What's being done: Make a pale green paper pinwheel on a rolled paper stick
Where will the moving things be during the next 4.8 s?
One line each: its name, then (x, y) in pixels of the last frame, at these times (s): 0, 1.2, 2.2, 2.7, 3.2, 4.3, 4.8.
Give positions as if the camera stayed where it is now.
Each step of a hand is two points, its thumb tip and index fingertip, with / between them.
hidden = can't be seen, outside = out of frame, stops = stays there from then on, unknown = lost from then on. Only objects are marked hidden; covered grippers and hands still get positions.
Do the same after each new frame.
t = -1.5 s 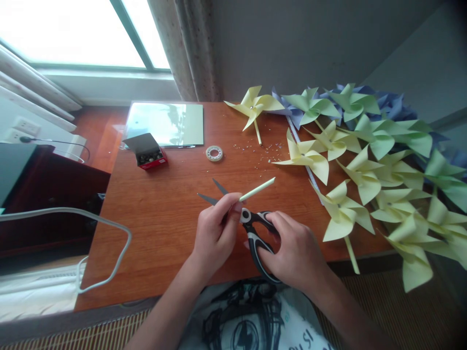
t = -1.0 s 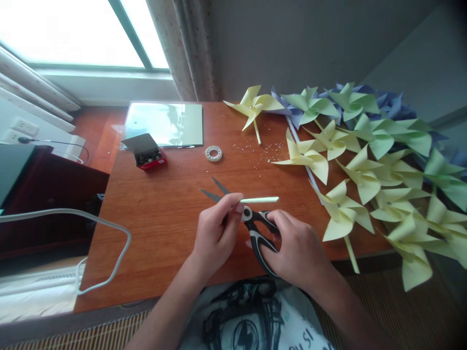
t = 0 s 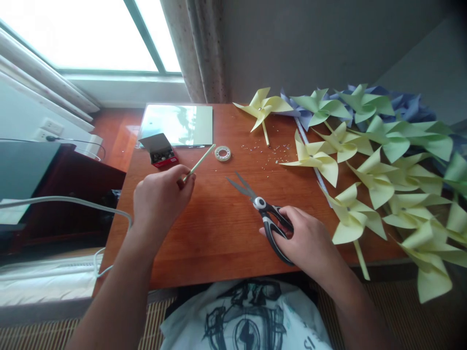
black and white scissors: (260, 204) (255, 202) (251, 200) (228, 187) (218, 188) (204, 189) (191, 185)
pair of pale green rolled paper sticks: (199, 162) (204, 165) (201, 166) (192, 168) stops
left hand: (194, 178)/(190, 180) (206, 165)/(206, 155) (198, 170)/(197, 170) (234, 205)/(232, 188) (229, 198)/(219, 195) (211, 202)/(197, 195) (196, 196)/(187, 192)
right hand: (265, 227)/(278, 223) (264, 228)/(270, 225) (261, 227)/(265, 224) (232, 226)/(240, 203) (223, 245)/(219, 215) (210, 142)/(209, 141) (211, 136)/(209, 141)

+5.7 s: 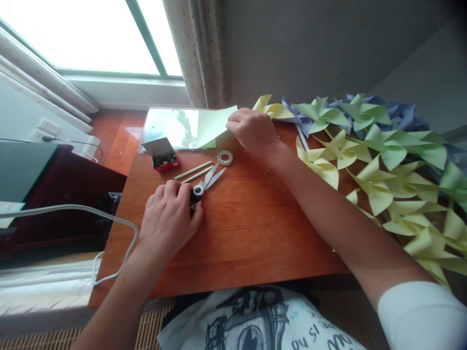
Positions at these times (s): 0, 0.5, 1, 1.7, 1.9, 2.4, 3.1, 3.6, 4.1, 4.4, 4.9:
pale green square paper sheet: (213, 126) (246, 175) (260, 231) (262, 231) (263, 231) (263, 231) (263, 232) (267, 229) (268, 229) (272, 228) (265, 225)
left hand: (199, 201)/(191, 193) (203, 203)/(197, 183) (221, 233)/(233, 220) (234, 248)/(244, 237) (237, 252)/(244, 237) (237, 253)/(244, 238) (236, 251)/(244, 238) (231, 251)/(236, 222) (232, 243)/(235, 222) (246, 253)/(252, 228) (275, 275)/(281, 245)
right hand: (236, 125)/(233, 132) (289, 187)/(279, 182) (286, 265)/(276, 262) (286, 266)/(276, 265) (288, 266)/(278, 265) (288, 266)/(277, 264) (288, 266)/(277, 265) (294, 256)/(287, 254) (296, 234)/(292, 230) (294, 224)/(290, 218) (291, 227)/(287, 219)

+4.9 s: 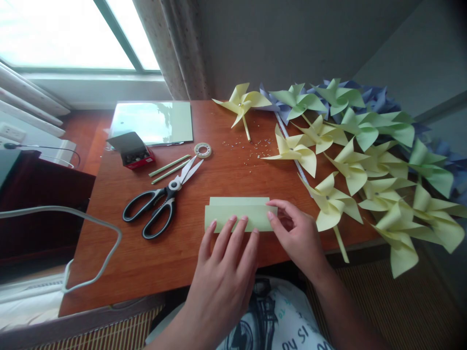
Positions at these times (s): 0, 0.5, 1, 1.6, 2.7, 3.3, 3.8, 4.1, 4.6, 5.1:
pale green square paper sheet: (238, 214) (236, 215) (236, 214) (239, 214) (242, 212) (240, 216) (240, 219) (239, 221) (240, 224) (245, 237)
left hand: (254, 263)/(259, 233) (241, 256)/(250, 230) (242, 257)/(254, 230) (225, 243)/(234, 241) (256, 266)/(260, 235) (266, 269)/(263, 230) (265, 265)/(263, 230) (266, 265)/(263, 232) (260, 260)/(261, 230) (237, 220)/(238, 224)
right hand: (269, 214)/(266, 207) (266, 231)/(260, 224) (266, 232)/(259, 225) (260, 248)/(250, 237) (268, 215)/(262, 211) (255, 203)/(248, 192) (254, 207)/(249, 195) (251, 208)/(246, 195) (252, 207)/(246, 197) (249, 216)/(242, 208)

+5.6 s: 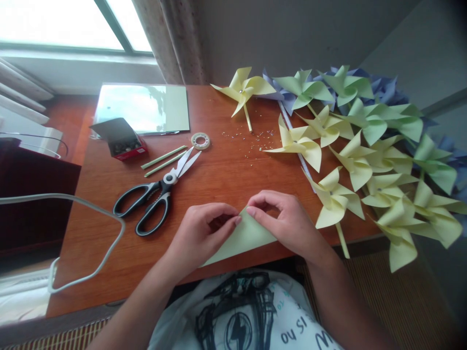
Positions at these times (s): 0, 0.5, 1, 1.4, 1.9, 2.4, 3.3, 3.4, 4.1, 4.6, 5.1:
pale green square paper sheet: (244, 237) (245, 237) (246, 237) (246, 237) (245, 238) (244, 230) (231, 204) stops
left hand: (240, 219)/(240, 225) (240, 220)/(238, 228) (240, 221)/(239, 229) (240, 221)/(238, 228) (239, 221)/(238, 228) (235, 213)/(233, 217) (253, 249)/(248, 216) (253, 250)/(248, 217) (262, 261)/(248, 218) (262, 279)/(259, 223) (262, 273)/(250, 221)
right hand: (249, 209)/(248, 214) (248, 210)/(246, 216) (248, 210)/(246, 216) (248, 210)/(247, 217) (248, 211)/(248, 217) (246, 205)/(245, 210) (238, 181)/(236, 185) (238, 180)/(236, 186) (237, 181)/(238, 186) (239, 183)/(237, 187) (260, 219)/(252, 201)

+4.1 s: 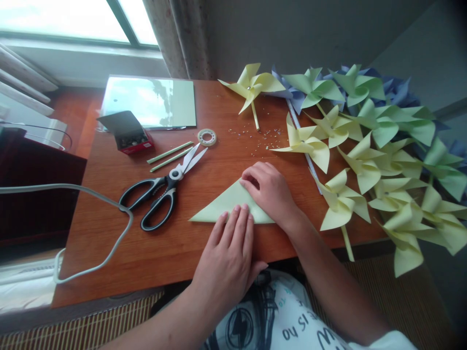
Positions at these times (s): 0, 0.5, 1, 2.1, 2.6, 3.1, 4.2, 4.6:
pale green square paper sheet: (236, 203) (237, 203) (239, 202) (239, 206) (237, 207) (238, 208) (243, 223) (246, 220)
left hand: (266, 261)/(253, 217) (265, 278)/(264, 223) (266, 272)/(255, 220) (232, 274)/(222, 223) (208, 270)/(187, 225) (240, 278)/(237, 238) (221, 238)/(233, 233) (206, 232)/(221, 225)
right hand: (243, 179)/(244, 184) (245, 181)/(243, 185) (265, 218)/(258, 200) (269, 240)/(253, 217) (265, 237)/(254, 217) (261, 215)/(257, 194) (250, 262)/(240, 225) (257, 263)/(252, 216)

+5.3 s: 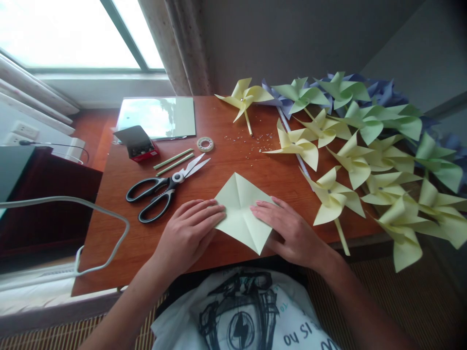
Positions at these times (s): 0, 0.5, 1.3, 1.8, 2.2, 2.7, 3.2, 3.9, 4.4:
pale green square paper sheet: (242, 212) (240, 201) (240, 200) (238, 201) (233, 202) (234, 205) (246, 213) stops
left hand: (216, 225)/(228, 216) (215, 222)/(224, 221) (254, 244)/(257, 215) (260, 243)/(257, 212) (259, 243)/(256, 216) (258, 244)/(256, 215) (238, 214)/(239, 192) (239, 200)/(237, 203) (240, 200)/(238, 203)
right hand: (261, 239)/(251, 214) (266, 213)/(263, 215) (264, 203)/(265, 210) (252, 194)/(252, 182) (236, 188)/(231, 180) (234, 185)/(235, 184) (244, 190)/(236, 183) (243, 190)/(243, 195) (243, 191)/(243, 195)

